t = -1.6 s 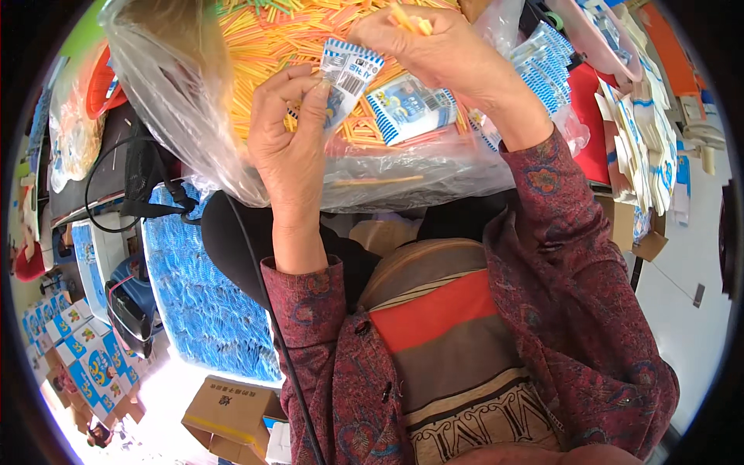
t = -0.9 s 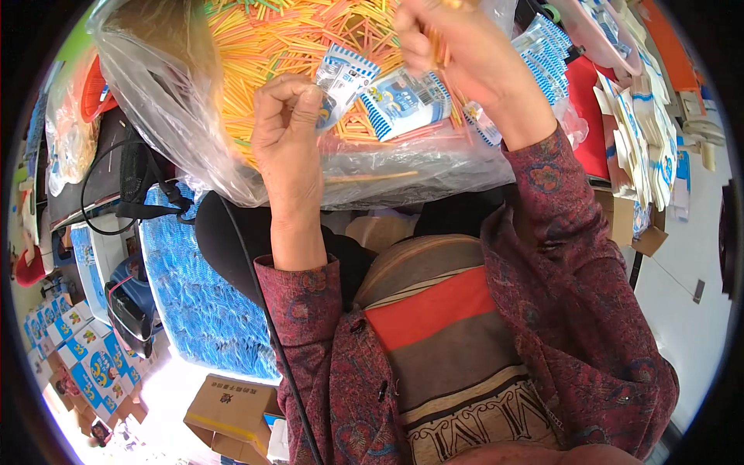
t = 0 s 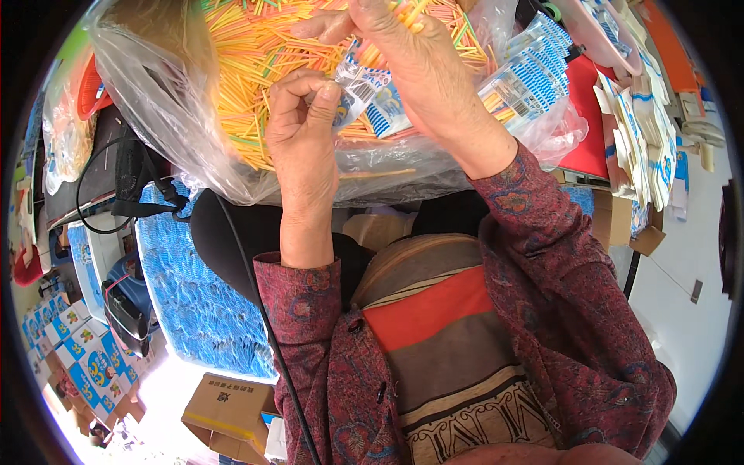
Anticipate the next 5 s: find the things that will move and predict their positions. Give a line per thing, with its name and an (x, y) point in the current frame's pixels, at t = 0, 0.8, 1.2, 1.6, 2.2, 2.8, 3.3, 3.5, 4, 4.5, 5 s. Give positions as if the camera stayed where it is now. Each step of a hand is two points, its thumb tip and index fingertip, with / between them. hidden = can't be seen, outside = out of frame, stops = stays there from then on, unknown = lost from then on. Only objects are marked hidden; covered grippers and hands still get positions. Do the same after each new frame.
blue and white candy pouch: (356, 86) (366, 86) (445, 86) (483, 122) (476, 126) stops
blue and white candy pouch: (389, 110) (389, 110) (389, 110) (389, 110) (389, 110) (396, 66) (387, 91) (333, 92) (235, 111) (241, 106) (243, 107)
bunch of colorful candy sticks: (389, 35) (361, 92) (441, 85) hidden hidden hidden hidden hidden hidden hidden hidden
left hand: (334, 88)/(326, 84) (341, 82)/(331, 72) (417, 74)/(400, 44) (402, 90)/(392, 75) (391, 78)/(382, 79) (388, 81)/(384, 73) (367, 117)/(362, 107) (317, 103)/(314, 98) (217, 117)/(222, 107) (226, 113)/(229, 103) (227, 111)/(229, 105)
right hand: outside/(331, 46) (355, 58)/(338, 30) (455, 58)/(437, 35) (497, 112)/(487, 82) (485, 120)/(474, 97) (414, 75)/(411, 60) (388, 108)/(391, 107) (372, 84)/(372, 73) (332, 68)/(314, 64) (330, 74)/(299, 65) (312, 64)/(305, 52)

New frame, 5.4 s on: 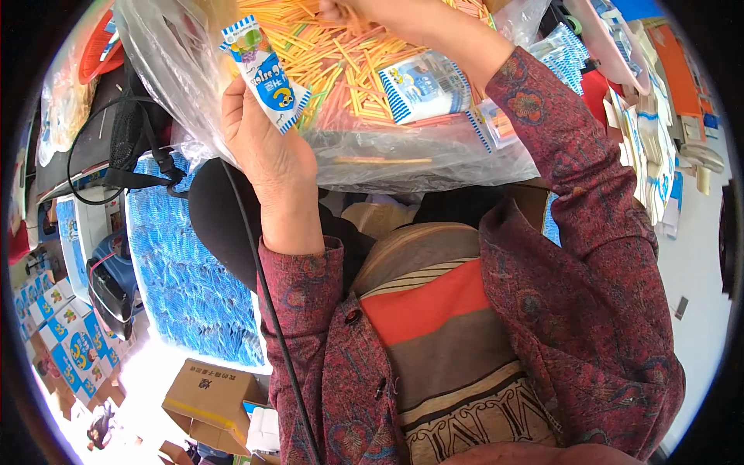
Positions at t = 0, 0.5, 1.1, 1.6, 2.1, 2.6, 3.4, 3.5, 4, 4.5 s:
blue and white candy pouch: (266, 76) (290, 54) (302, 38) (333, 46) (356, 50) (364, 57) stops
bunch of colorful candy sticks: (343, 12) (347, 7) (333, 33) outside outside (418, 1) (456, 2) outside outside (413, 7)
left hand: (248, 74)/(254, 65) (274, 50)/(283, 21) (282, 46)/(278, 44) (321, 53)/(309, 51) (336, 54)/(325, 53) (341, 56)/(330, 56) (338, 52)/(333, 49) (336, 52)/(334, 49) stops
right hand: outside outside/(296, 4) (312, 36)/(303, 26) outside (379, 13)/(368, 15) (385, 19)/(379, 21) outside outside outside outside

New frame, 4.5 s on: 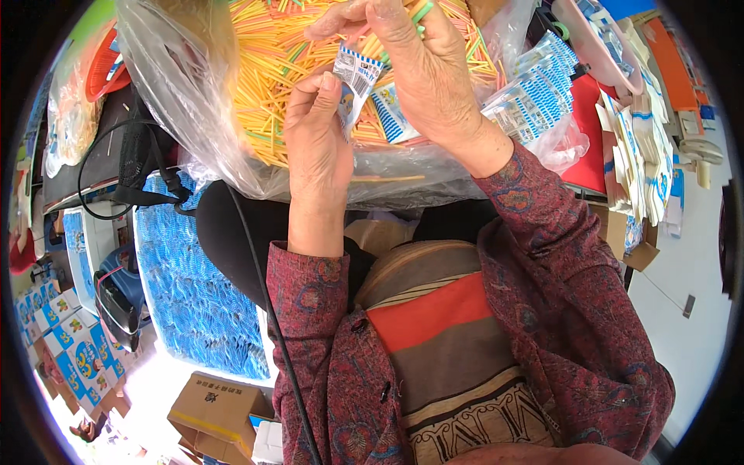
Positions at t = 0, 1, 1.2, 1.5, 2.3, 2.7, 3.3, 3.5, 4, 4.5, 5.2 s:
blue and white candy pouch: (355, 86) (350, 94) (346, 87) (351, 81) (468, 104) (490, 131) stops
blue and white candy pouch: (395, 116) (395, 116) (395, 116) (395, 116) (395, 116) (395, 116) (395, 116) (395, 116) (423, 101) (420, 101) (403, 65)
bunch of colorful candy sticks: (389, 35) (346, 87) (343, 97) (354, 94) (459, 99) hidden hidden hidden hidden hidden hidden
left hand: (325, 79)/(331, 75) (322, 78)/(323, 73) (317, 73)/(318, 68) (345, 73)/(341, 65) (431, 86)/(421, 62) (410, 92)/(401, 72) (396, 76)/(393, 69) (406, 89)/(400, 82) (403, 88)/(394, 85) (397, 86)/(387, 76) (409, 76)/(395, 64)
right hand: (387, 1)/(355, 13) (331, 23)/(321, 37) (340, 14)/(319, 29) outside/(313, 3) (469, 72)/(464, 70) (494, 125)/(490, 89) (477, 79)/(475, 53) (450, 74)/(449, 58) (445, 75)/(447, 63) (433, 79)/(435, 65) (429, 70)/(429, 71)

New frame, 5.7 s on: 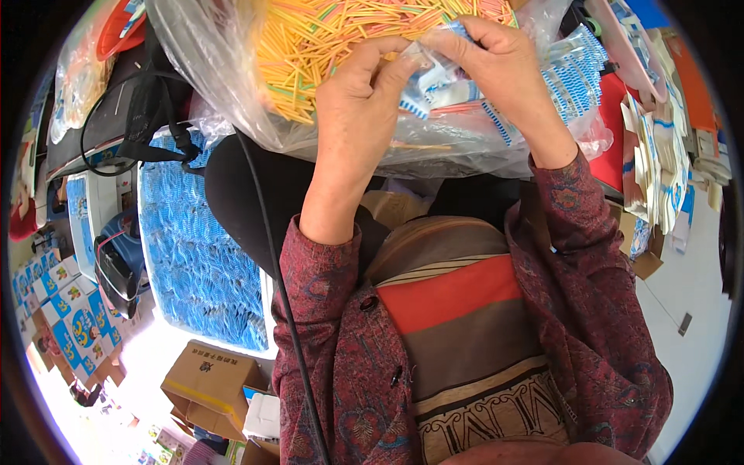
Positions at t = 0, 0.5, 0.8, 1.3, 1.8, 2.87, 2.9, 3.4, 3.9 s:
blue and white candy pouch: (435, 63) (192, 37) (193, 40) (204, 40) (233, 31) (310, 26) (312, 23) (261, 38) (281, 38)
bunch of colorful candy sticks: hidden hidden hidden (283, 61) (315, 22) outside outside (365, 60) (367, 34)
left hand: (413, 67)/(403, 46) (180, 61)/(190, 54) (177, 70)/(184, 64) (191, 60)/(195, 55) (221, 49)/(225, 43) (300, 25)/(308, 5) (298, 24)/(306, 4) (237, 41)/(250, 19) (261, 42)/(270, 29)
right hand: (433, 45)/(432, 47) (277, 90)/(290, 73) (278, 103)/(295, 90) (298, 81)/(311, 64) (315, 41)/(319, 34) (327, 5)/(321, 2) outside (352, 71)/(352, 61) (358, 51)/(357, 38)

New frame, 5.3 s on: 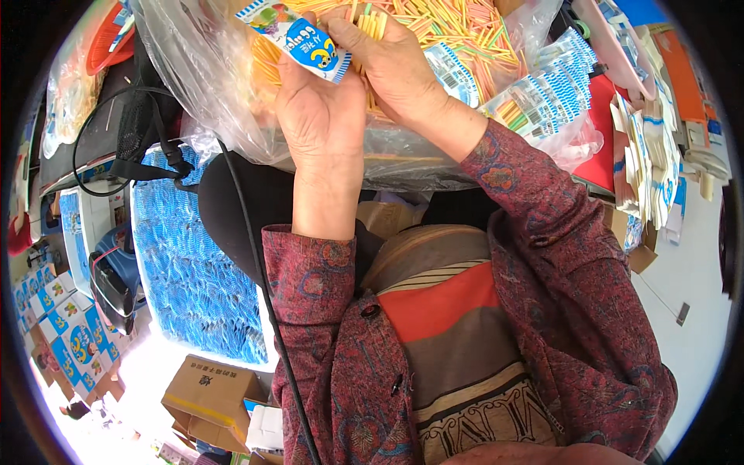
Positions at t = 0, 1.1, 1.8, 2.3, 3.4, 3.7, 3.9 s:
blue and white candy pouch: (298, 40) (386, 59) (389, 53) (385, 54) (263, 37) (267, 36) (284, 35)
bunch of colorful candy sticks: (370, 27) (408, 23) outside outside hidden hidden hidden
left hand: (287, 45)/(302, 17) (365, 55)/(360, 52) (355, 52)/(350, 44) (353, 49)/(346, 43) (239, 50)/(244, 46) (247, 50)/(253, 48) (260, 48)/(264, 46)
right hand: (338, 10)/(322, 18) (402, 41)/(401, 32) outside outside (363, 82)/(365, 72) (368, 93)/(357, 83) (370, 80)/(361, 69)

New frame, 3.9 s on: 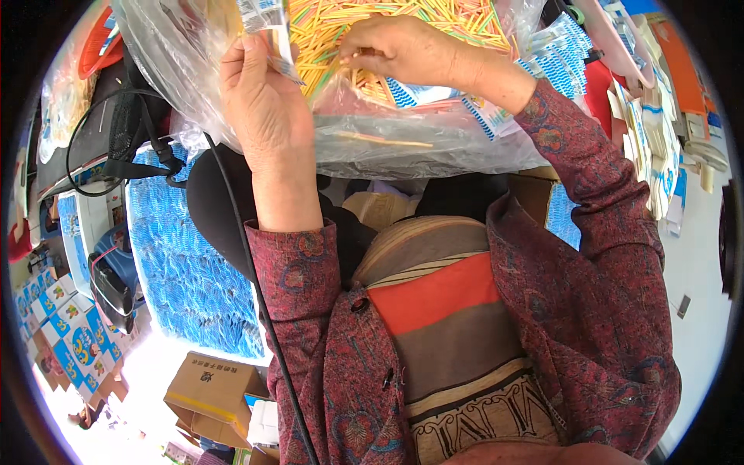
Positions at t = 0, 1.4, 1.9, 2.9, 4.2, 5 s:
blue and white candy pouch: (266, 28) (398, 16) (439, 33) (501, 100) hidden hidden
bunch of colorful candy sticks: hidden (385, 27) (429, 45) (496, 105) hidden hidden
stack of blue striped candy pouches: (555, 63) (555, 63) (555, 63) (555, 63) (543, 100) (532, 93)
left hand: (243, 42)/(247, 40) (382, 31)/(373, 18) (429, 50)/(415, 34) (488, 102)/(483, 88) (499, 125)/(503, 67) (515, 139)/(499, 61)
right hand: (357, 69)/(348, 59) outside outside (583, 100)/(582, 86) (552, 116)/(552, 65) (505, 126)/(527, 61)

